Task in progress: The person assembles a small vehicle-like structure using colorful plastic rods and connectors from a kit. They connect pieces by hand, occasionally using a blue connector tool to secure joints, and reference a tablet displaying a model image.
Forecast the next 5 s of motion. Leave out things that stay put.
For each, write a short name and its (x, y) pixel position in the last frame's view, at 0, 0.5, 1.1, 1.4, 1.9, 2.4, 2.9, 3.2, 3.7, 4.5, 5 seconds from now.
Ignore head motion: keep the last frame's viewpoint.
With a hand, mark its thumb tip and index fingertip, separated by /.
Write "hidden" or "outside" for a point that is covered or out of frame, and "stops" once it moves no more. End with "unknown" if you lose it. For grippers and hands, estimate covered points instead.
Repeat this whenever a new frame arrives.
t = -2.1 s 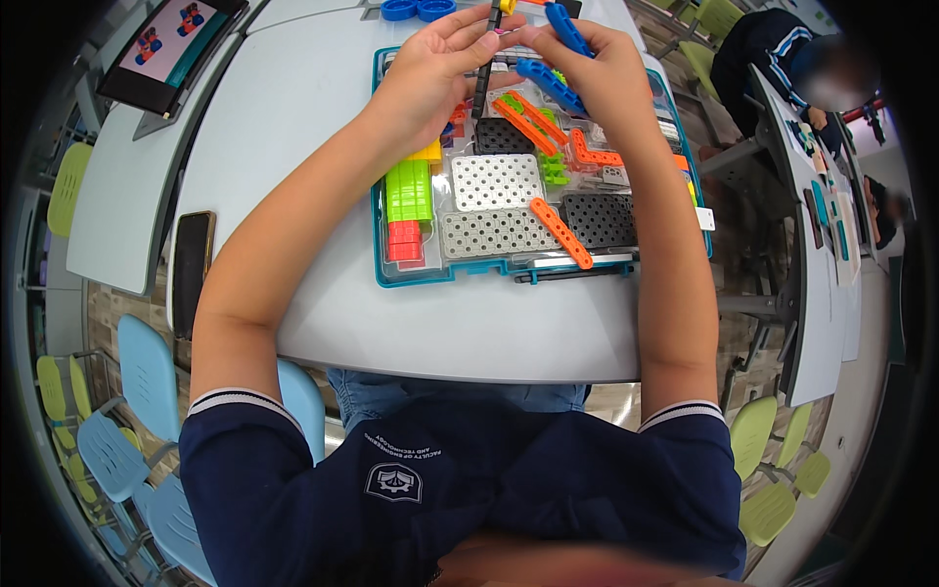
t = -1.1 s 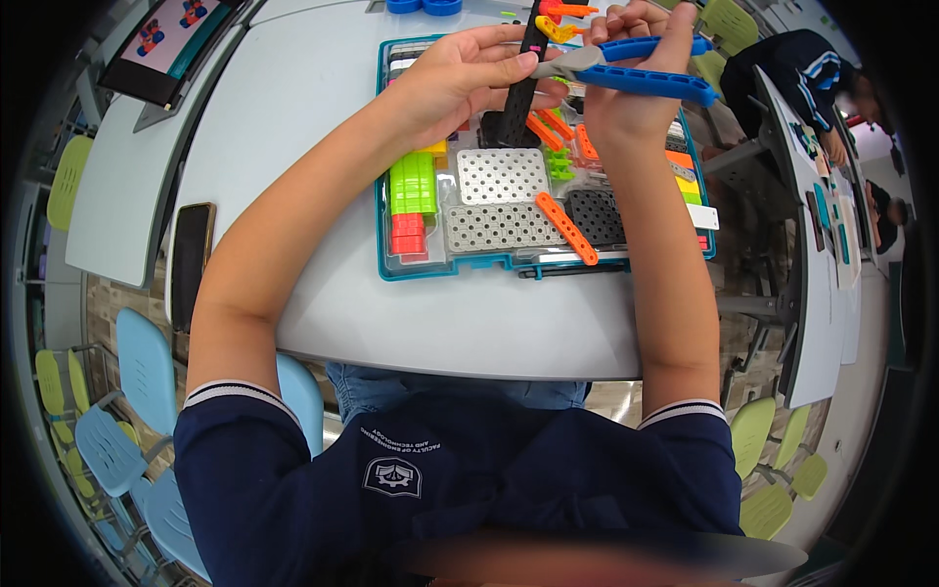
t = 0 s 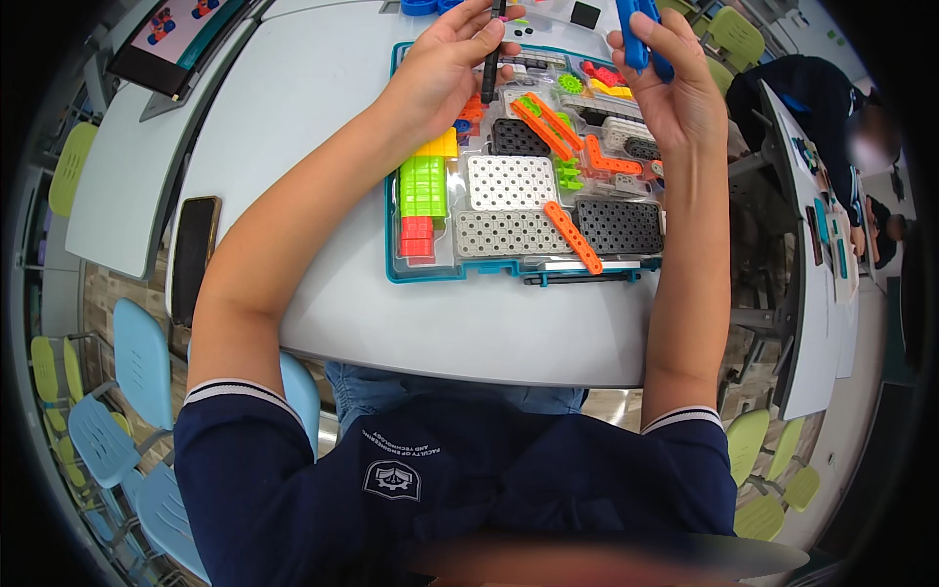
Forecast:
blue-handled pliers with grey jaws: (641, 26) (605, 47) (576, 57) (583, 45) (595, 43) (598, 43) (601, 40) (597, 38) (602, 41) (616, 51) (586, 14)
left hand: (495, 19)/(504, 1) (493, 23)/outside (501, 28)/outside (500, 24)/outside (503, 28)/outside (504, 33)/outside (504, 33)/outside (502, 33)/outside (508, 33)/outside (509, 43)/outside (510, 50)/(504, 19)
right hand: (630, 22)/(632, 7) (604, 83)/(602, 30) (566, 80)/(576, 73) (565, 71)/(587, 34) (578, 64)/(610, 36) (574, 65)/(604, 32) (579, 69)/(604, 28) (584, 69)/(600, 26) (596, 67)/(606, 35) (618, 36)/(619, 50) (608, 10)/outside

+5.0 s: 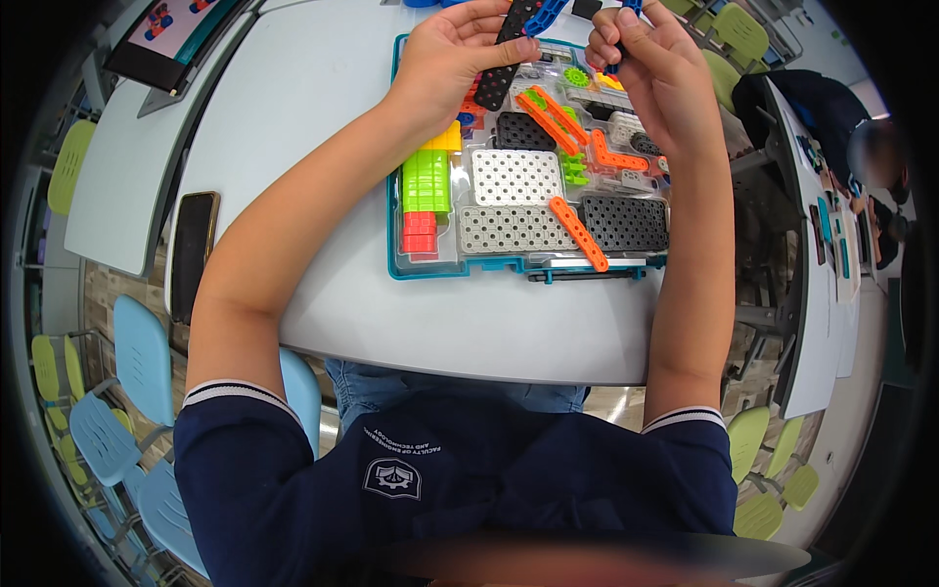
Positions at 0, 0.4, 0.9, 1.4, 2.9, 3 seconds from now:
black perforated beam assembly with orange rods: (515, 26) (529, 32) (518, 33) (504, 28) (541, 35) (543, 35)
blue-handled pliers with grey jaws: (594, 7) (624, 11) (664, 43) (647, 27) (656, 51) (659, 51)
left hand: (515, 42)/(509, 11) (512, 35)/(516, 20) (513, 40)/(538, 7) (505, 39)/(539, 26) (541, 63)/(537, 28) (543, 64)/(538, 27)
right hand: (617, 4)/outside outside outside outside outside/(627, 8) outside/(630, 9)

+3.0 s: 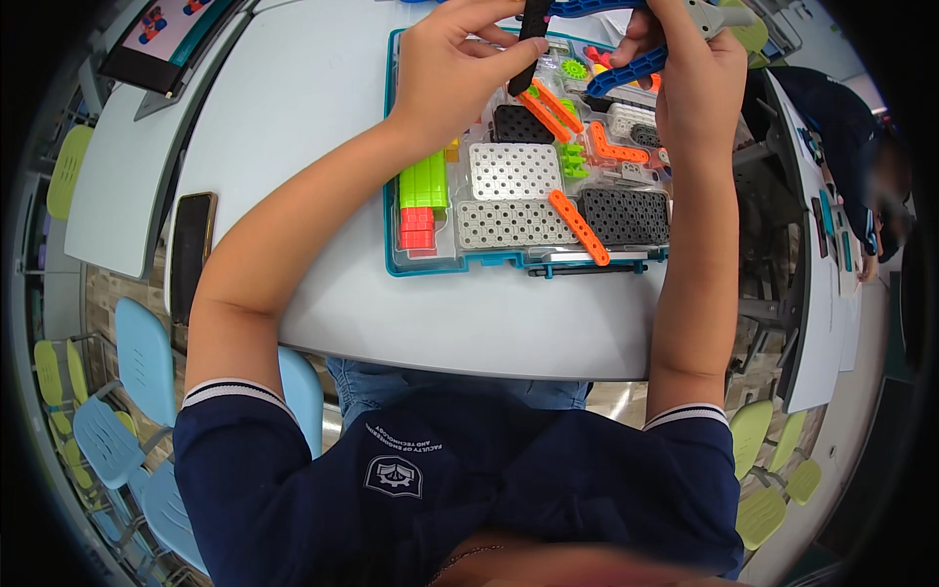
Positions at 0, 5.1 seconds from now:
black perforated beam assembly with orange rods: (536, 19) outside
left hand: (536, 47)/(530, 11) outside

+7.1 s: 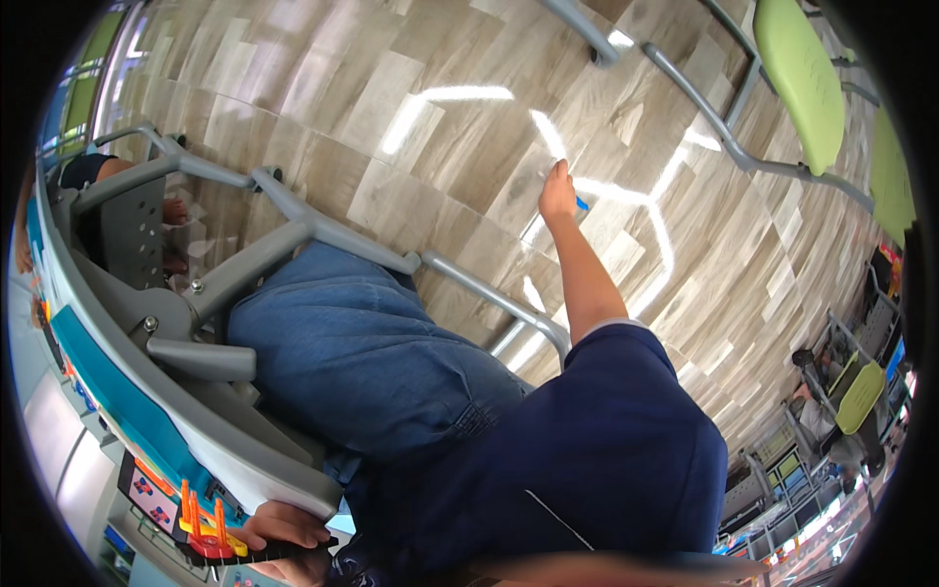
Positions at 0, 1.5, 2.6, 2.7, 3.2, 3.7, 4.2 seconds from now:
black perforated beam assembly with orange rods: (235, 552) (115, 446) (109, 449) (118, 461) (125, 473) (122, 462) (123, 465)
blue-handled pliers with grey jaws: (572, 195) (72, 357) (78, 465) (78, 462) (81, 433) stops
left hand: (251, 559)/(254, 527) (117, 452)/(114, 435) (110, 457)/(113, 440) (112, 466)/(122, 456) (116, 477)/(131, 469) (117, 469)/(130, 459) (120, 476)/(131, 468)
right hand: (552, 184)/(557, 163) (78, 358)/(74, 365) unknown

